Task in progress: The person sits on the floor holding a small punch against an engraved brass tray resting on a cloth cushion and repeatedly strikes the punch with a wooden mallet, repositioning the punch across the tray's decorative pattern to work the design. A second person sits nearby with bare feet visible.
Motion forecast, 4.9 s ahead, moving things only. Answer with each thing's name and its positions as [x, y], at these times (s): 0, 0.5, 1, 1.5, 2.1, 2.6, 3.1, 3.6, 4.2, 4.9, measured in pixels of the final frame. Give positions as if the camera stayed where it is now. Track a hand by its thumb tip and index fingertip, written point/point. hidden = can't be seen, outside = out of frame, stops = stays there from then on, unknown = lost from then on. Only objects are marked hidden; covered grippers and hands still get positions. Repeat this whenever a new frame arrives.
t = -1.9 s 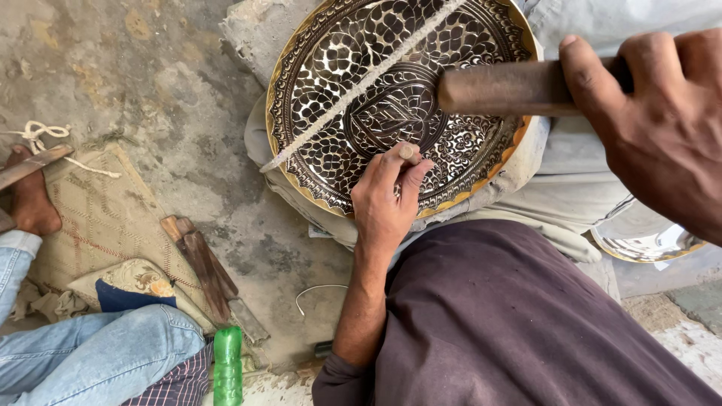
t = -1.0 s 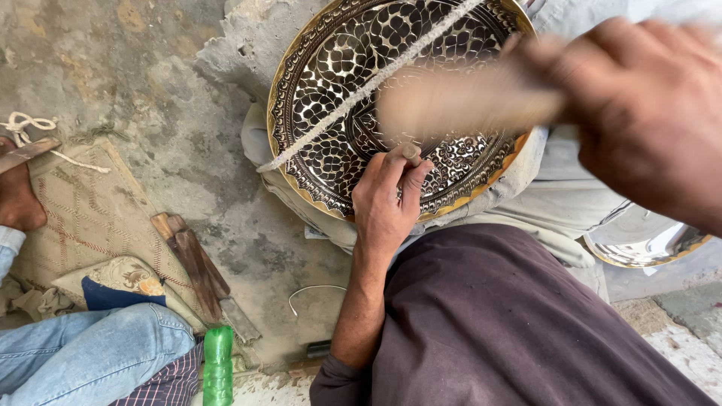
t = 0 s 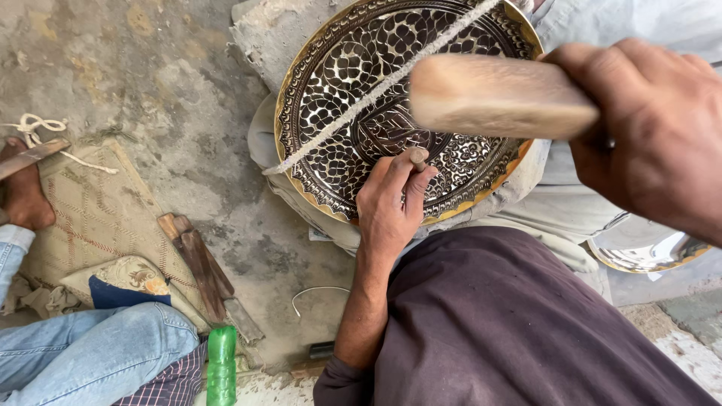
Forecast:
wooden mallet stick: [519, 97] [506, 129] [522, 122] [512, 71] [497, 125] [519, 106] [502, 117] [506, 115] [500, 130] [516, 97]
small engraving punch: [419, 160] [401, 181] [385, 200] [401, 188] hidden hidden hidden hidden hidden [403, 191]
left hand: [433, 168]/[422, 148] [431, 168]/[419, 157] [410, 186]/[401, 186] [426, 173]/[416, 178] [434, 183]/[431, 196] [433, 179]/[429, 184] [439, 180]/[436, 191] [434, 179]/[434, 192] [432, 181]/[432, 196] [426, 183]/[412, 190]
right hand: [581, 118]/[538, 72] [582, 126]/[541, 73] [605, 115]/[568, 76] [507, 84]/[493, 21] [483, 136]/[434, 105] [479, 138]/[448, 96] [481, 133]/[452, 93] [488, 130]/[477, 93] [493, 138]/[484, 103] [518, 97]/[500, 44]

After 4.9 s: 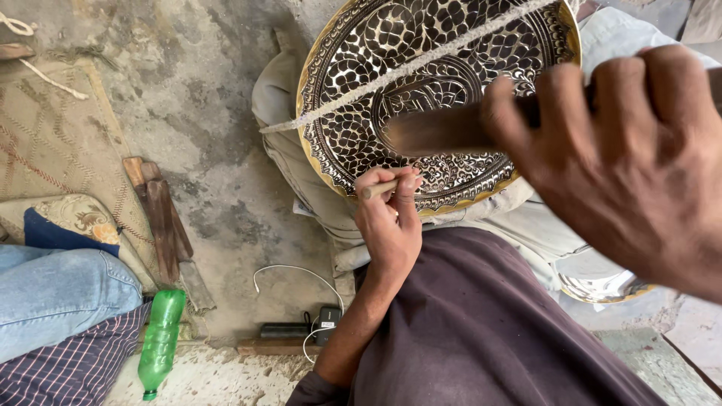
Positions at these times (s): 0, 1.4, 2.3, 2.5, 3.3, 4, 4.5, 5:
wooden mallet stick: [519, 118] [479, 155] [521, 137] [525, 133] [537, 124] [654, 152] [657, 124] [652, 122]
small engraving punch: [386, 187] hidden hidden hidden hidden [276, 180] [319, 168] [313, 156]
left hand: [410, 184]/[395, 188] [415, 187]/[409, 187] [416, 184]/[407, 180] [416, 183]/[407, 178] [407, 183]/[397, 173] [282, 167]/[277, 166] [330, 168]/[332, 162] [313, 156]/[310, 145]
right hand: [520, 119]/[516, 63] [483, 152]/[455, 106] [493, 154]/[462, 106] [497, 145]/[473, 104] [485, 152]/[504, 123] [606, 146]/[623, 140] [598, 126]/[613, 116] [598, 125]/[614, 112]

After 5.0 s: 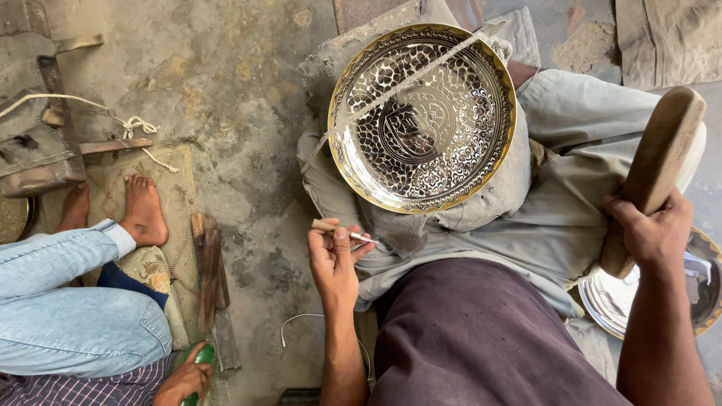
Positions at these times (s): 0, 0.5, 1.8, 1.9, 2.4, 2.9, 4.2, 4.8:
wooden mallet stick: [652, 178] [659, 189] [571, 138] [563, 154] [629, 121] [559, 156] [501, 161] [494, 156]
small engraving punch: [341, 231] [385, 196] [450, 181] [449, 184] [450, 188] [451, 187] [418, 216] [421, 214]
left hand: [341, 231]/[338, 222] [412, 200]/[402, 187] [457, 195]/[454, 175] [457, 197]/[453, 177] [456, 203]/[453, 181] [458, 202]/[455, 180] [432, 230]/[421, 209] [435, 228]/[425, 209]
right hand: [602, 186]/[614, 175] [602, 194]/[616, 184] [616, 169]/[618, 130] [615, 171]/[618, 127] [571, 173]/[592, 125] [588, 179]/[590, 141] [541, 201]/[508, 151] [546, 185]/[515, 143]

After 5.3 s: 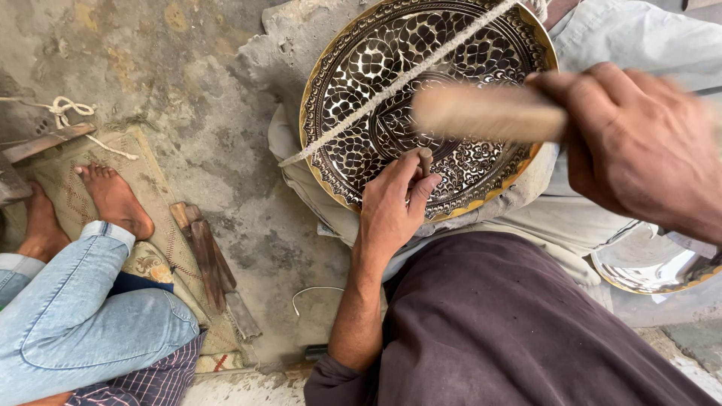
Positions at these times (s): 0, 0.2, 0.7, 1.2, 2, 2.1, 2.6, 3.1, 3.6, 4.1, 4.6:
wooden mallet stick: [502, 115] [510, 99] [515, 109] [520, 127] [483, 134] [503, 143] [477, 121] [471, 134] [491, 138] [714, 62] [687, 149]
small engraving punch: [425, 160] [426, 161] [431, 161] [436, 164] [414, 170] [397, 168] [409, 175] [415, 181] [416, 181] [300, 204] [306, 142]
black engraved brass tray: [426, 111] [426, 111] [426, 111] [426, 111] [426, 111] [426, 111] [426, 111] [426, 111] [426, 111] [426, 111] [417, 77]
left hand: [440, 176]/[427, 155] [439, 175]/[426, 155] [441, 175]/[431, 153] [444, 177]/[436, 155] [433, 175]/[418, 169] [428, 175]/[412, 169] [434, 180]/[417, 181] [435, 180]/[418, 181] [433, 181]/[418, 177] [319, 190]/[304, 188] [325, 145]/[316, 137]
right hand: [570, 129]/[537, 78] [573, 132]/[545, 79] [580, 135]/[547, 81] [600, 145]/[559, 93] [556, 136]/[524, 92] [560, 137]/[527, 92] [549, 125]/[519, 75] [536, 131]/[514, 83] [523, 133]/[518, 89] [633, 107]/[649, 90] [624, 146]/[640, 137]

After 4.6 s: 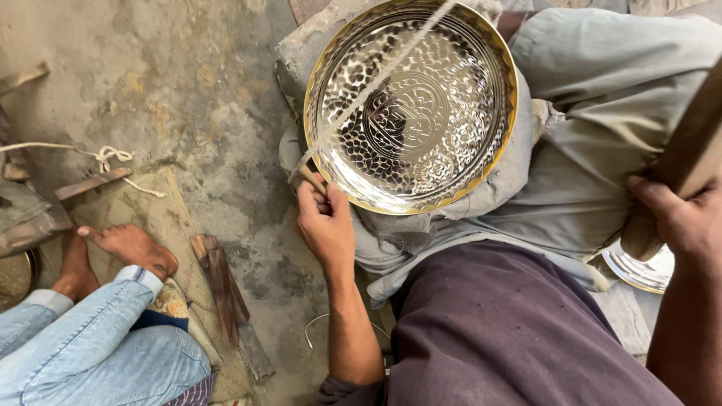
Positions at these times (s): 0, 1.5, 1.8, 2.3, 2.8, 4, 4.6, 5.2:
wooden mallet stick: [683, 158] [540, 127] [570, 103] [499, 147] [500, 138] [514, 144] [571, 116] [488, 123]
small engraving punch: [316, 183] [419, 169] [415, 168] [410, 177] [412, 175] [428, 166] [384, 173] [403, 175]
black engraved brass tray: [410, 107] [399, 121] stops
left hand: [334, 184]/[325, 177] [424, 184]/[419, 159] [423, 183]/[415, 157] [418, 184]/[412, 160] [419, 187]/[415, 161] [424, 186]/[426, 157] [412, 180]/[401, 165] [424, 184]/[407, 169]
right hand: [620, 161]/[634, 152] [550, 162]/[584, 125] [550, 156]/[563, 102] [547, 156]/[537, 106] [526, 149]/[535, 110] [558, 167]/[557, 125] [572, 154]/[584, 95] [565, 132]/[534, 75]

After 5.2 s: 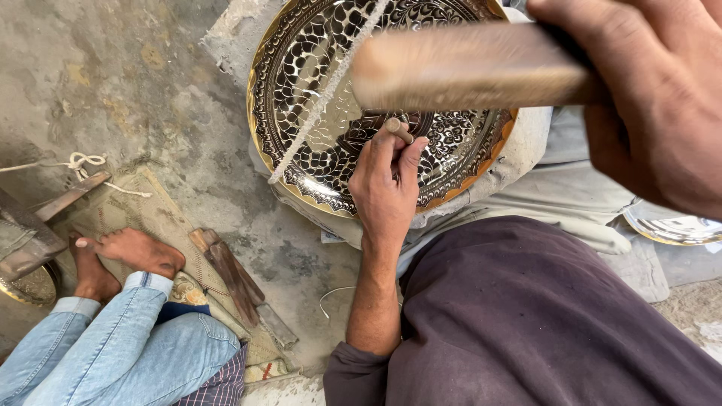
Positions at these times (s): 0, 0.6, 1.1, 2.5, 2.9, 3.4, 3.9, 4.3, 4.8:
wooden mallet stick: [491, 68] [483, 77] [503, 85] [493, 92] [512, 56] [449, 99] [442, 80] [439, 89] [465, 105]
small engraving punch: [399, 131] [406, 131] [412, 135] [415, 141] [394, 146] [399, 145] [404, 144] hidden hidden
left hand: [423, 138]/[404, 124] [428, 138]/[408, 131] [430, 139]/[411, 120] [429, 146]/[411, 139] [422, 144]/[405, 137] [426, 142]/[408, 139] [430, 143]/[413, 136] [431, 146]/[415, 139] [432, 146]/[419, 140]
right hand: [584, 68]/outside [599, 76]/[548, 10] [605, 67]/[561, 10] [599, 91]/[547, 45] [586, 51]/outside [543, 82]/[486, 17] [542, 56]/[472, 3] [557, 72]/[487, 34] [565, 72]/[497, 30]

